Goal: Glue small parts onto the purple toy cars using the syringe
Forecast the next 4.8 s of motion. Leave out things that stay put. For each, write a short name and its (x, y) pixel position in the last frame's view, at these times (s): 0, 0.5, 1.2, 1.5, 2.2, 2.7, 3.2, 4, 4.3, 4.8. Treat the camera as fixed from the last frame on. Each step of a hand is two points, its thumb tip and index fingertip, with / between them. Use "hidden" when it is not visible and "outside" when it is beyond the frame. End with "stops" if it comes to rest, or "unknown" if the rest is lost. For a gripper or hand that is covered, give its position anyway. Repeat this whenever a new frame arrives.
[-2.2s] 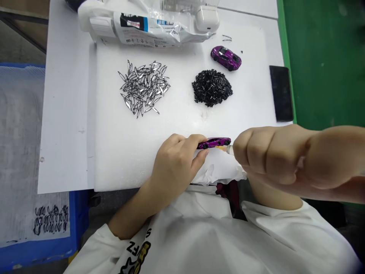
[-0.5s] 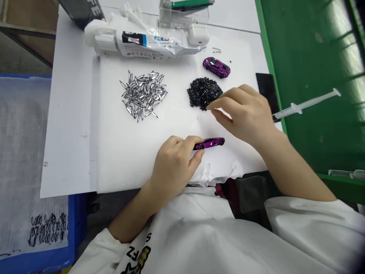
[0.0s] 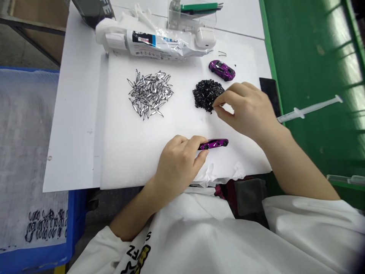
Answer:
purple toy car: (213, 144) (213, 143) (212, 143) (211, 143) (208, 143) (213, 149) (211, 151) stops
white wiping cloth: (216, 174) (216, 174) (216, 174) (216, 174) (216, 174) (216, 174) (216, 174) (206, 183) (202, 187) (205, 189)
small black-edged clear window piece: hidden hidden hidden hidden hidden hidden hidden (211, 199) (220, 197) (235, 193)
left hand: (203, 149)/(205, 142) (203, 149)/(206, 142) (204, 149)/(205, 142) (203, 149)/(205, 141) (203, 149)/(204, 142) (203, 157)/(207, 152) (177, 189)/(179, 187) unknown
right hand: (217, 106)/(215, 109) (221, 116)/(220, 117) (213, 146)/(215, 147) (212, 147)/(213, 147) (220, 142)/(215, 144) (194, 121)/(186, 121) (164, 112)/(167, 113) (217, 199)/(215, 200) (217, 196)/(214, 194) (216, 195)/(215, 196)

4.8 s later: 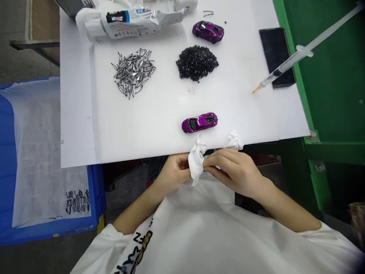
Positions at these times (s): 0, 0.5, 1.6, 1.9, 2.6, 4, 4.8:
purple toy car: (200, 123) (200, 123) (202, 115) (201, 115) (198, 116) (195, 127) (195, 117)
white wiping cloth: (196, 161) (197, 160) (198, 150) stops
small black-edged clear window piece: (223, 159) (241, 151) (200, 102) (201, 100) (196, 109) (197, 120) (196, 108)
left hand: (206, 170)/(204, 165) (195, 164)/(200, 164) (190, 105)/(192, 99) (192, 102)/(193, 99) (185, 113)/(189, 111) (184, 130)/(191, 120) (188, 113)/(191, 106)
right hand: (206, 165)/(205, 166) (242, 150)/(242, 150) (206, 97)/(203, 101) (207, 97)/(203, 99) (221, 84)/(202, 89) (207, 117)/(203, 119) (207, 108)/(203, 110)

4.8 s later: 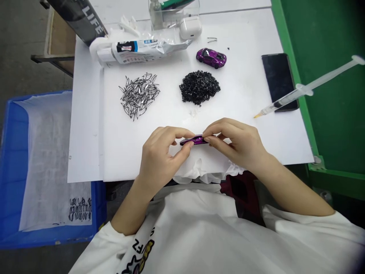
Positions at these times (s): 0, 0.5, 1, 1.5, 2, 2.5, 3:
left hand: (189, 142)/(192, 137) (187, 142)/(192, 141) (186, 143)/(193, 140) (186, 145)/(194, 142) (187, 146)/(193, 143) (190, 151)/(196, 138) (188, 153)/(193, 137)
right hand: (208, 137)/(204, 138) (211, 135)/(204, 133) (213, 134)/(205, 127) (214, 136)/(205, 131) (214, 137)/(205, 135) (214, 141)/(203, 142) (204, 151)/(194, 137)

